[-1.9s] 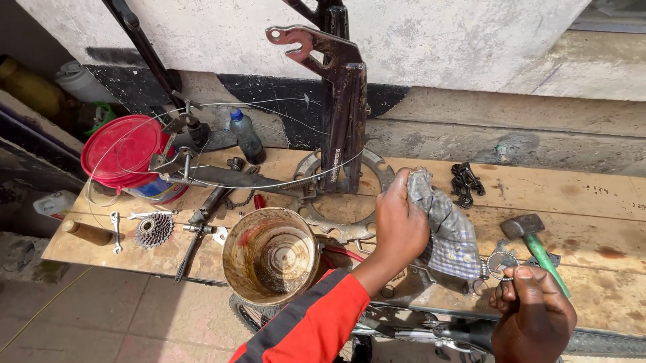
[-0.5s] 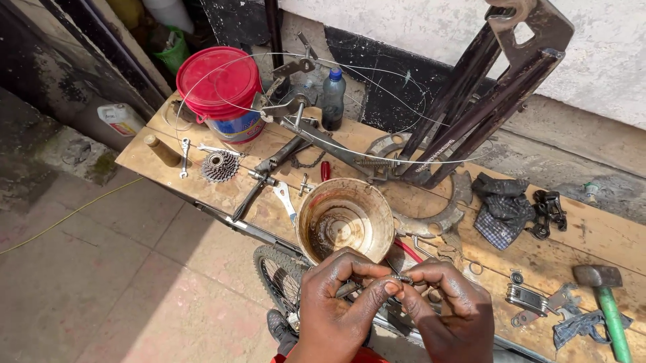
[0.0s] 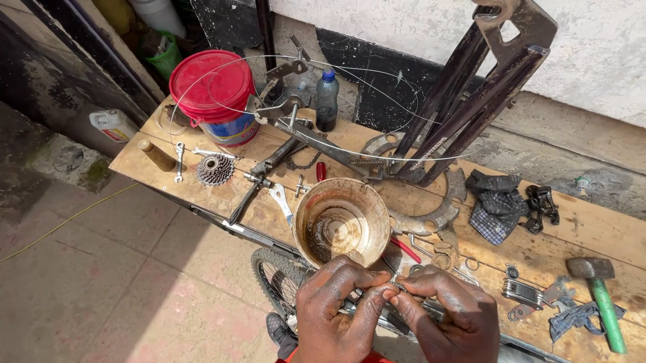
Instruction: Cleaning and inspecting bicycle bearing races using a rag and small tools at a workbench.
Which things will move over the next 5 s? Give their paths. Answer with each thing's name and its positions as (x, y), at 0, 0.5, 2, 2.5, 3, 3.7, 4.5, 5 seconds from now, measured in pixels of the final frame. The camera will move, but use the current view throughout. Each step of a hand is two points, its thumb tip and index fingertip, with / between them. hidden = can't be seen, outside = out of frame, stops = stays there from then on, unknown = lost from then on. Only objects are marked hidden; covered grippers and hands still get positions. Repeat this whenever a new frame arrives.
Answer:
caged ball bearing ring: (395, 286) (398, 288) (360, 263) (380, 272) (409, 279) (407, 269) (406, 258) (422, 272)
brown rag: (445, 248) (445, 248) (445, 248) (475, 260) (637, 295) outside (575, 285) outside
left hand: (390, 282)/(385, 280) (391, 283)/(389, 287) (351, 264)/(352, 249) (372, 269)/(374, 255) (424, 279)/(424, 268) (475, 304)/(472, 276) (410, 241)/(407, 261) (425, 260)/(417, 253)
right hand: (394, 291)/(399, 292) (397, 295)/(408, 297) (472, 269)/(481, 261) (474, 235)/(476, 235) (506, 262)/(507, 266) (482, 300)/(476, 288) (495, 322)/(480, 308) (526, 288)/(517, 277)

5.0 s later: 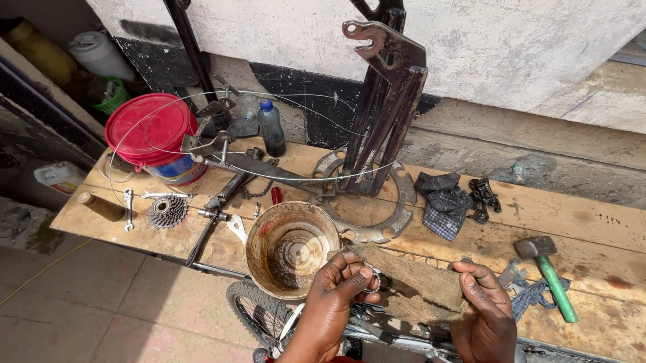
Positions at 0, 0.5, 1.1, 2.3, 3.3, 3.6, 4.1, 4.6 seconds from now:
caged ball bearing ring: (369, 281) (374, 288) (376, 299) (382, 285) (312, 251) (316, 246) (322, 250) (320, 242)
brown rag: (414, 286) (391, 298) (406, 301) (394, 320) (340, 273) (328, 274) (331, 283) (330, 281)
left hand: (369, 270)/(364, 263) (373, 269)/(373, 270) (375, 276)/(378, 276) (378, 285)/(381, 273) (303, 246)/(309, 226) (308, 249)/(310, 226) (319, 255)/(319, 231) (319, 245)/(320, 228)
right hand: (469, 279)/(461, 269) (410, 300)/(398, 284) (435, 312)/(440, 307) (390, 291)/(397, 293) (343, 241)/(344, 241) (323, 251)/(325, 261) stops

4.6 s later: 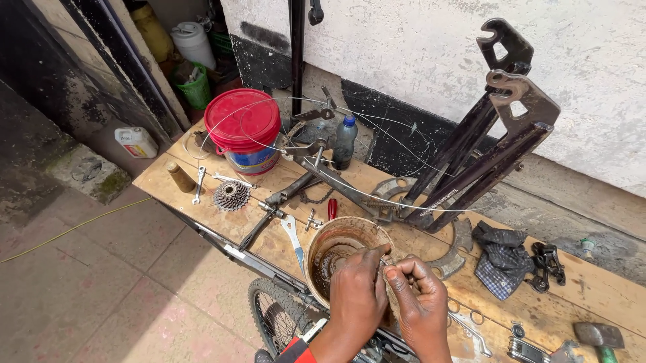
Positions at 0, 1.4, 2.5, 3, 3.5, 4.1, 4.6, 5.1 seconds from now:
caged ball bearing ring: (388, 264) (373, 251) (385, 262) (323, 251) (300, 266) (270, 287) (267, 288) (265, 290)
brown rag: (393, 306) (380, 293) (402, 290) (459, 300) hidden hidden hidden hidden
dirty open plastic bucket: (348, 260) (348, 260) (348, 260) (348, 260) (363, 268) (371, 271) stops
left hand: (387, 267)/(389, 250) (367, 251)/(375, 239) (379, 250)/(386, 249) (319, 246)/(324, 241) (292, 261)/(299, 257) (260, 284)/(266, 275) stops
right hand: (391, 270)/(393, 284) (381, 250)/(380, 262) (413, 255)/(410, 249) (459, 279)/(472, 273) (351, 273)/(350, 274) (348, 283)/(344, 277) (349, 269)/(349, 263) (344, 267)/(350, 260)

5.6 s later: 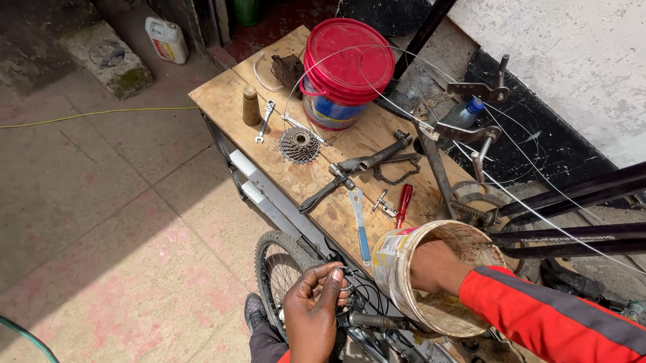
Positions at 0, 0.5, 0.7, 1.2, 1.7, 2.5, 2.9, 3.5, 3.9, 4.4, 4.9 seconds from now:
caged ball bearing ring: (341, 278) (422, 292) (450, 297) (487, 315) (484, 318) (487, 333) (492, 343) (475, 331) (448, 317) (431, 311) (412, 319)
brown rag: hidden (509, 336) (509, 336) (509, 336) (509, 336) (509, 336) (509, 336) (509, 336) (509, 336) (512, 340) (486, 337)
left hand: (338, 274)/(341, 265) (429, 286)/(425, 278) (459, 292)/(454, 284) (497, 310)/(489, 300) (492, 313)/(483, 301) (499, 329)/(493, 320) (508, 340)/(506, 332) (483, 324)/(479, 313) (458, 311)/(453, 298) (439, 308)/(433, 294) (421, 315)/(417, 303)
right hand: (413, 274)/(426, 270) (472, 285)/(473, 301) (485, 294)/(481, 307) (513, 309)/(502, 323) (511, 319)/(497, 322) (511, 337)/(489, 333) (512, 345)/(486, 337) (498, 346)/(491, 350) outside (526, 361)/outside (517, 343)/(527, 342)

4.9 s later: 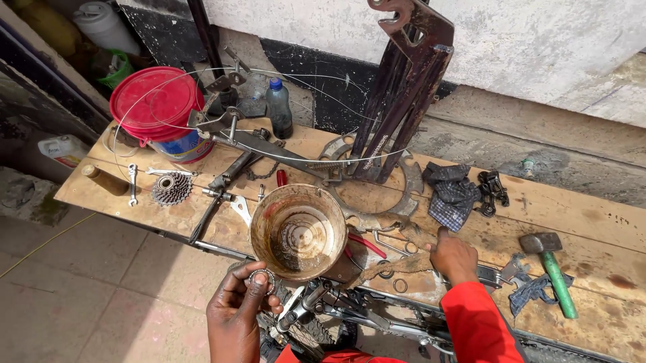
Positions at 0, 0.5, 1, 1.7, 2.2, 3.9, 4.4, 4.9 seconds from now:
caged ball bearing ring: (260, 282) (247, 288) (251, 288) (286, 292) (299, 296) (348, 310) (351, 316) (352, 317)
brown rag: (414, 257) (419, 257) (589, 188) (506, 213) stops
red-handled pliers: (363, 246) (363, 246) (363, 246) (359, 243) (352, 249) (404, 328) (402, 332) (404, 335)
left hand: (263, 276)/(264, 267) (250, 279)/(250, 270) (253, 281)/(252, 273) (289, 285)/(292, 276) (304, 287)/(308, 277) (361, 304)/(368, 289) (362, 312)/(374, 296) (365, 313)/(375, 297)
right hand: (431, 248)/(441, 243) (469, 214)/(476, 234) (626, 179)/outside (368, 255)/(368, 241) (359, 241)/(359, 225) (406, 323)/(402, 350) (416, 358)/outside (420, 358)/outside

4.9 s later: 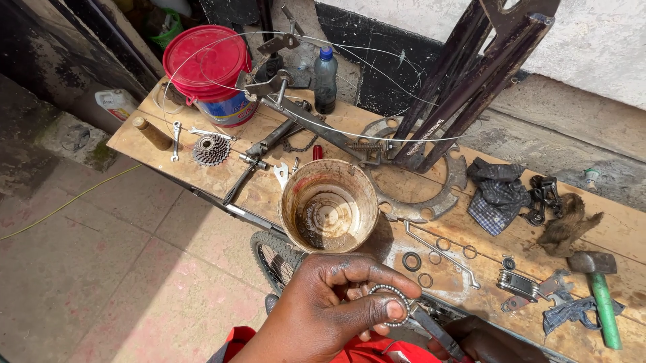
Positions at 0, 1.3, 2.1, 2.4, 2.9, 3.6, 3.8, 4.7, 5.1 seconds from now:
caged ball bearing ring: (388, 306) (378, 303) (376, 305) (376, 310) (375, 312) (373, 308) (374, 306) (375, 290) (373, 287)
red-handled pliers: (438, 334) (428, 333) (427, 332) (433, 334) (431, 339) (428, 335) (429, 333) (428, 325) (429, 322)
left hand: (403, 304)/(415, 290) (392, 302)/(403, 291) (392, 304)/(404, 292) (391, 310)/(405, 298) (391, 311)/(404, 299) (386, 308)/(401, 297) (386, 305)/(400, 294) (387, 287)/(400, 273) (386, 284)/(398, 271)
right hand: (445, 358)/outside (427, 349)/(448, 358) (437, 350)/(426, 358) (451, 362)/(427, 362) (450, 354)/(428, 359) (438, 349)/(427, 355) (431, 351)/(431, 348) (427, 348)/(427, 344) (428, 344)/(434, 341)

